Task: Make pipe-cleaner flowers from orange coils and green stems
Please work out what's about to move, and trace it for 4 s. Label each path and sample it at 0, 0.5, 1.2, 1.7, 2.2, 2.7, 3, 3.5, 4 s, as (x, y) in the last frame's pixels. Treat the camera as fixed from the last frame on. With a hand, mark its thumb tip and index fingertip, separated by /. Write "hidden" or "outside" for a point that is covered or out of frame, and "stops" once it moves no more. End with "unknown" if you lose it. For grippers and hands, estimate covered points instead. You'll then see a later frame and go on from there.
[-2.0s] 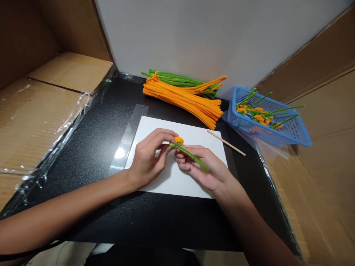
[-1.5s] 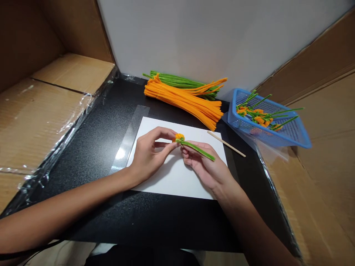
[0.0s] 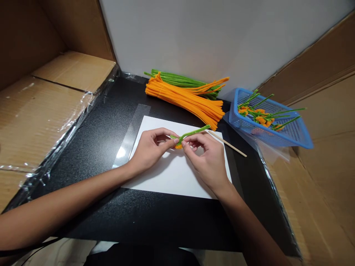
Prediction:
left hand: (184, 141)/(180, 139) (179, 140)/(176, 136) (181, 142)/(179, 141) (178, 140)/(177, 139) (177, 140)/(177, 140) (178, 139)/(175, 138) (180, 140)/(177, 141) (179, 146)/(177, 145) (177, 137)/(177, 137)

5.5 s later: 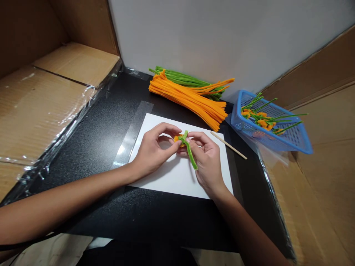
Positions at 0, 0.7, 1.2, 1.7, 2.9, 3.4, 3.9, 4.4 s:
orange pipe-cleaner flower with green stem: (185, 143) (186, 151) (182, 155) (183, 146) (184, 136) (184, 142) (181, 142) (182, 139)
left hand: (183, 141)/(181, 134) (186, 139)/(186, 138) (186, 141)/(184, 141) (183, 139)/(180, 138) (186, 143)/(183, 136) (185, 143)/(183, 137) (184, 144)/(185, 136) (183, 143)/(183, 140)
right hand: (185, 138)/(186, 136) (180, 146)/(181, 143) (182, 149)/(178, 151) (184, 149)/(177, 151) (187, 139)/(187, 136) (185, 139)/(188, 138) (186, 139)/(184, 135) (185, 140)/(190, 137)

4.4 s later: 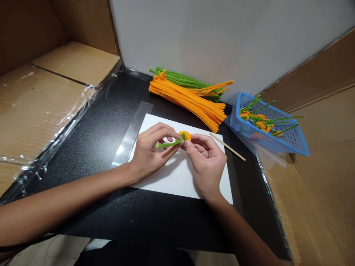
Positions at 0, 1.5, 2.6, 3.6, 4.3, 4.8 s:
orange pipe-cleaner flower with green stem: (181, 140) (185, 134) (185, 141) (185, 144) (187, 142) (188, 141)
right hand: (185, 140)/(190, 138) (184, 140)/(186, 136) (186, 147)/(183, 145) (185, 149)/(181, 150) (189, 145)/(185, 144) (187, 145)/(186, 146)

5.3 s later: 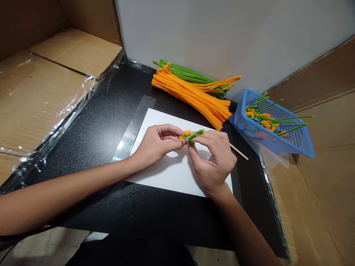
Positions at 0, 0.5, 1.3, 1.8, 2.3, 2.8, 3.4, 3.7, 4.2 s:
orange pipe-cleaner flower with green stem: (190, 136) (189, 135) (187, 138) (186, 137) (187, 136) (181, 138) (182, 140) (181, 141) (186, 137)
left hand: (189, 143)/(184, 136) (189, 135)/(183, 133) (190, 137)/(182, 137) (184, 135)/(179, 134) (186, 134)/(181, 126) (187, 135)/(182, 132) (191, 135)/(187, 139) (189, 134)/(186, 138) (189, 139)/(190, 141)
right hand: (190, 141)/(189, 141) (192, 136)/(193, 134) (193, 138)/(191, 142) (184, 142)/(186, 141) (191, 142)/(187, 139) (182, 148)/(176, 144) (184, 150)/(180, 144) (182, 149)/(178, 146) (191, 142)/(188, 142)

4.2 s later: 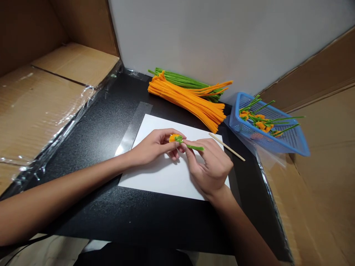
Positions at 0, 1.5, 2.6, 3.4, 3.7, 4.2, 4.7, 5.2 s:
orange pipe-cleaner flower with green stem: (181, 141) (194, 137) hidden hidden hidden hidden hidden hidden
pair of orange pipe cleaners: (210, 89) (210, 89) (210, 89) (210, 89) (210, 89) (210, 89) (201, 93) (206, 87)
left hand: (183, 143)/(185, 144) (181, 131)/(186, 132) (186, 138)/(187, 148) (180, 104)/(185, 84) (177, 102)/(176, 91) (170, 97)/(174, 93) (169, 93)/(176, 96) (167, 96)/(177, 94)
right hand: (186, 146)/(183, 146) (196, 134)/(198, 135) (312, 97)/(314, 89) (188, 108)/(195, 96) (186, 109)/(196, 100) (199, 98)/(196, 87) (211, 92)/(206, 96) (223, 83)/(217, 91)

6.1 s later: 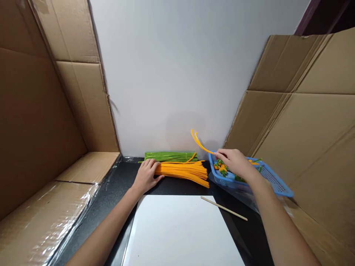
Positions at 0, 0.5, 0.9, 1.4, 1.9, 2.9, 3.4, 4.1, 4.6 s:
pair of orange pipe cleaners: (207, 150) (173, 167) (168, 179) (181, 184) (191, 181) (188, 194) (189, 192) (192, 185) (188, 190)
left hand: (162, 174)/(161, 165) (163, 141)/(169, 147) (173, 147)/(173, 171) (169, 151)/(174, 145) (175, 157)/(177, 151) (165, 159)/(175, 162) (170, 161)/(175, 162) (169, 164)/(176, 161) (170, 164)/(178, 156)
right hand: (216, 153)/(217, 161) (182, 173)/(185, 184) (172, 146)/(171, 153) (183, 143)/(173, 145) (182, 145)/(178, 150) (179, 150)/(176, 155) (180, 148)/(179, 159) (178, 151)/(175, 163) (181, 150)/(178, 157)

